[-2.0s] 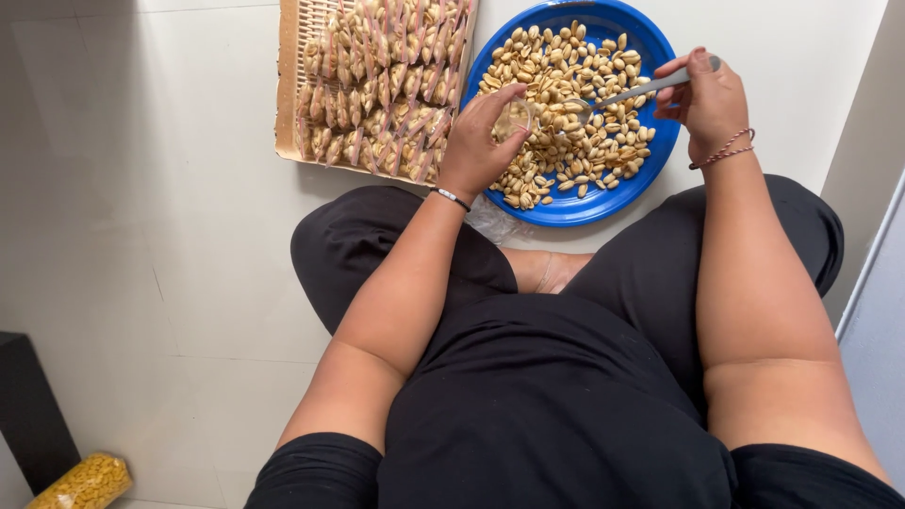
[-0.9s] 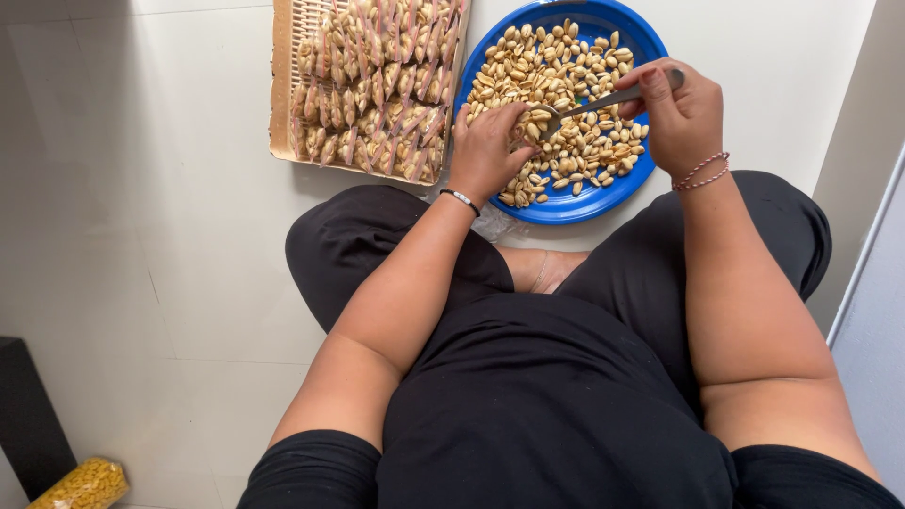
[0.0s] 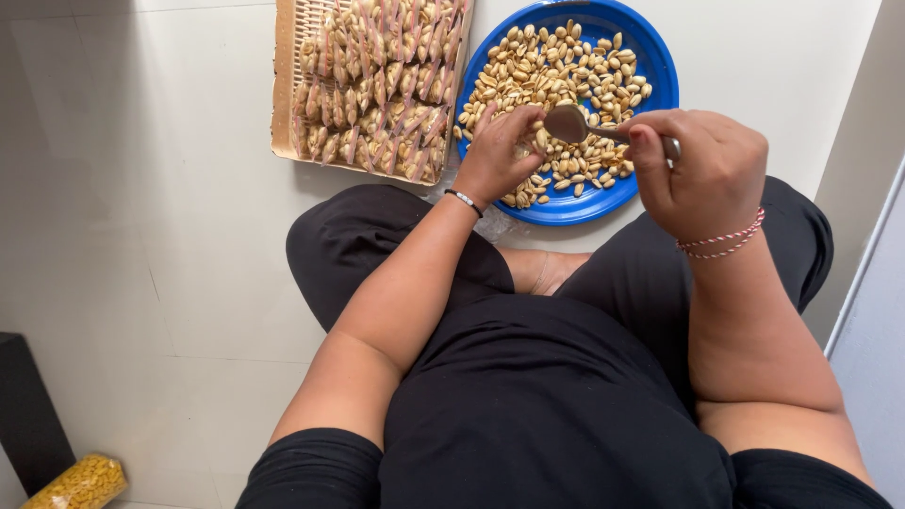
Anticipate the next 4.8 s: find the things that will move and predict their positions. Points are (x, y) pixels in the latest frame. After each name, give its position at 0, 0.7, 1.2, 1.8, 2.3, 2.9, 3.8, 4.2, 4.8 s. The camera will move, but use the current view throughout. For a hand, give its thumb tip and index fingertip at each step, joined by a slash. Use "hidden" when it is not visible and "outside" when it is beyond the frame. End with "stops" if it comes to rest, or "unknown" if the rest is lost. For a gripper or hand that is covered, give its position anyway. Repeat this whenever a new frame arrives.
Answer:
metal spoon: (602, 133) (584, 141) (588, 134) (567, 136) (634, 72) (641, 84) (565, 138) (544, 142) (661, 97)
small clear zip bag: (532, 140) (531, 141) (530, 139) (529, 138) (520, 129) (518, 130) (523, 135) (520, 137) (516, 129)
left hand: (536, 148)/(541, 115) (547, 147)/(543, 111) (547, 146)/(540, 112) (543, 148)/(544, 99) (531, 137)/(529, 92) (525, 136)/(523, 92) (538, 146)/(532, 92) (533, 147)/(531, 92) (529, 137)/(522, 85)
right hand: (631, 117)/(630, 126) (614, 153)/(603, 147) (619, 153)/(607, 144) (599, 139)/(594, 136) (682, 50)/(663, 60) (725, 41)/(681, 62) (593, 139)/(597, 141) (561, 156)/(569, 158) (720, 53)/(700, 73)

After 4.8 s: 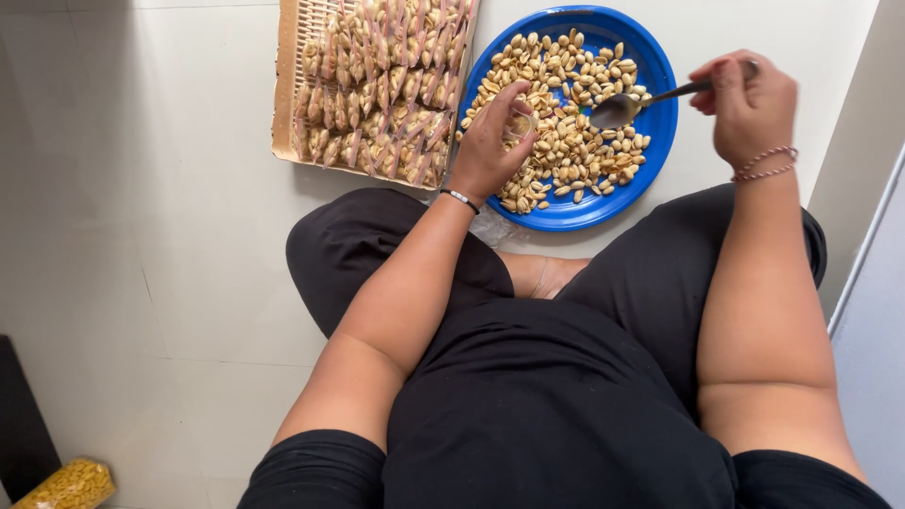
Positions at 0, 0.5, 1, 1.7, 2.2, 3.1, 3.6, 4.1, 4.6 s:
metal spoon: (662, 96) (625, 102) (630, 95) (614, 100) (609, 103) (614, 122) (658, 116) stops
small clear zip bag: (518, 127) (517, 125) (519, 131) (521, 128) (522, 130) (522, 124) (524, 129) (540, 124) (557, 120)
left hand: (530, 136)/(524, 84) (529, 137)/(522, 81) (529, 142)/(525, 83) (529, 147)/(528, 87) (531, 145)/(530, 88) (544, 142)/(527, 77) (551, 153)/(533, 79) (538, 138)/(530, 118) (532, 136)/(532, 126)
right hand: (720, 54)/(700, 74) (683, 56)/(656, 78) (727, 53)/(687, 68) (685, 71)/(661, 77) (682, 71)/(656, 79) (657, 107)/(696, 93) (543, 126)/(544, 125) (549, 136)/(555, 116) (580, 111)/(579, 109)

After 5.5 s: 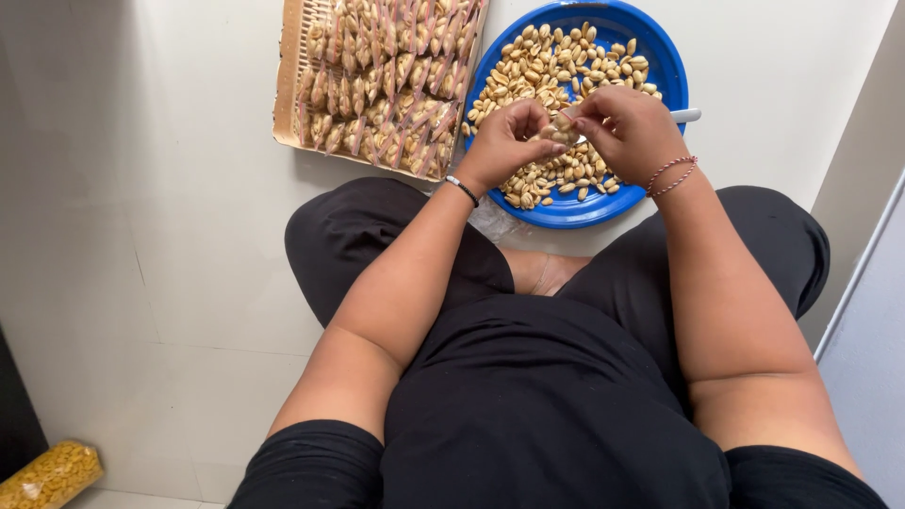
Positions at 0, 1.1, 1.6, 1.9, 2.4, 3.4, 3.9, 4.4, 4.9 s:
small clear zip bag: (560, 129) (555, 126) (553, 127) (551, 131) (552, 131) (561, 118) (548, 113) (548, 114) (543, 120)
left hand: (557, 149)/(546, 136) (545, 126)/(549, 115) (548, 128)/(552, 118) (550, 128)/(553, 122) (545, 124)/(549, 119) (545, 130)/(552, 93) (544, 131)/(543, 108) (545, 132)/(546, 93) (547, 133)/(534, 96)
right hand: (584, 123)/(584, 121) (578, 129)/(581, 126) (575, 126)/(580, 123) (558, 123)/(577, 119) (564, 122)/(572, 121) (580, 97)/(585, 94) (563, 139)/(567, 132) (569, 136)/(571, 110) (550, 140)/(564, 121)

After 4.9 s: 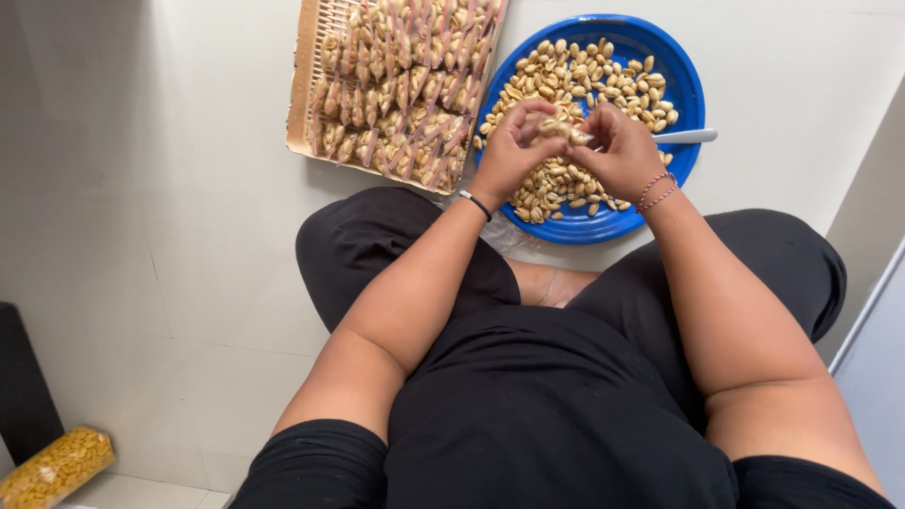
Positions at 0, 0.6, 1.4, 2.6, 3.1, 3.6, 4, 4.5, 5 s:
small clear zip bag: (561, 131) (540, 39) hidden hidden hidden hidden hidden hidden hidden
small clear zip bag: hidden hidden hidden (567, 168) (586, 130) (589, 137) (576, 141) (575, 133) (578, 129)
left hand: (565, 144)/(554, 107) (565, 144)/(545, 116) (539, 107)/(538, 93) (569, 157)/(570, 138) (578, 131)/(560, 121) (578, 148)/(575, 152) (569, 143)/(566, 149) (574, 150)/(585, 99) (583, 149)/(585, 106)
right hand: (568, 151)/(582, 133) (559, 16)/(551, 13) (576, 105)/(572, 97) (588, 155)/(582, 147) (593, 149)/(602, 148) (601, 137)/(608, 144) (594, 146)/(590, 144) (584, 142)/(582, 136) (592, 144)/(592, 134)

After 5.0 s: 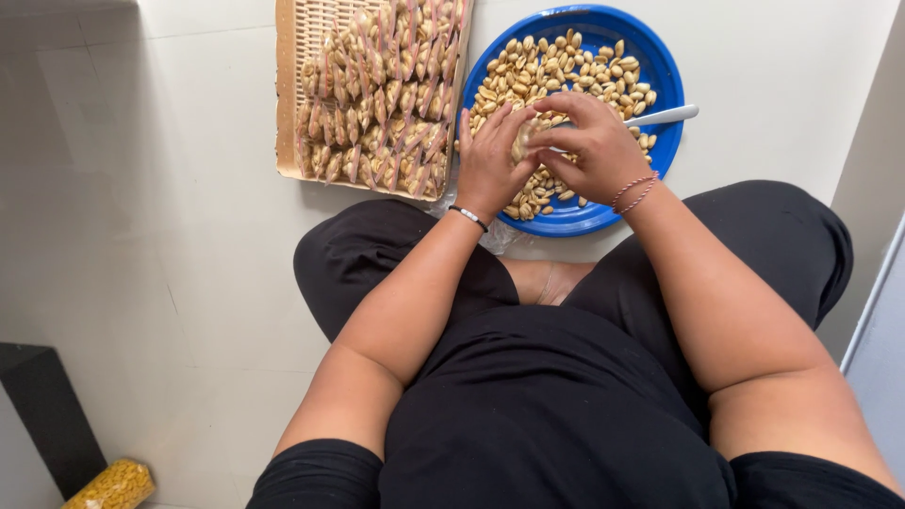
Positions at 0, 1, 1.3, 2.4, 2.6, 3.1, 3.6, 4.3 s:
metal spoon: (632, 122) (604, 115) (704, 73) (619, 92) (591, 110) (590, 125) (569, 138) (556, 140)
small clear zip bag: (526, 139) (499, 123) (503, 125) (514, 136) (524, 138) (526, 140) (521, 146) (518, 145)
left hand: (538, 155)/(532, 113) (524, 132)/(497, 82) (525, 133)/(513, 88) (522, 145)/(516, 110) (527, 147)/(528, 112) (541, 152)/(529, 111) (543, 150)/(531, 109) (540, 143)/(529, 105)
right hand: (539, 153)/(536, 144) (637, 85)/(626, 92) (750, 34)/(722, 56) (663, 57)/(637, 73) (615, 84)/(602, 95) (627, 104)/(609, 118) (594, 132)/(587, 133) (580, 143)/(570, 137)

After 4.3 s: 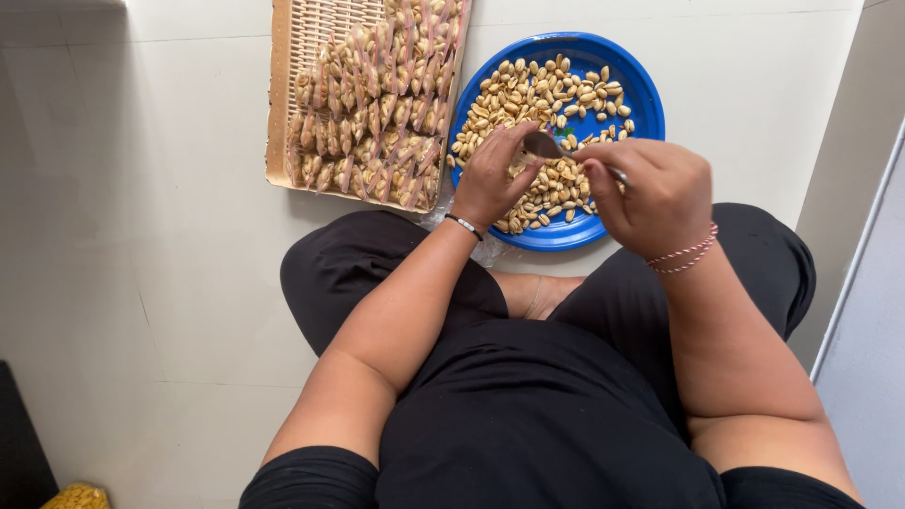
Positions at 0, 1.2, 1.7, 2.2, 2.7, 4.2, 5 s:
metal spoon: (573, 157) (641, 124) (629, 129) (598, 148) (561, 162) (614, 120) (582, 143)
right hand: (595, 161)/(584, 155) (685, 87)/(657, 105) (672, 102)/(649, 110) (622, 137)/(616, 140) (584, 169)/(574, 163) (647, 92)/(628, 106) (607, 135)/(602, 136)

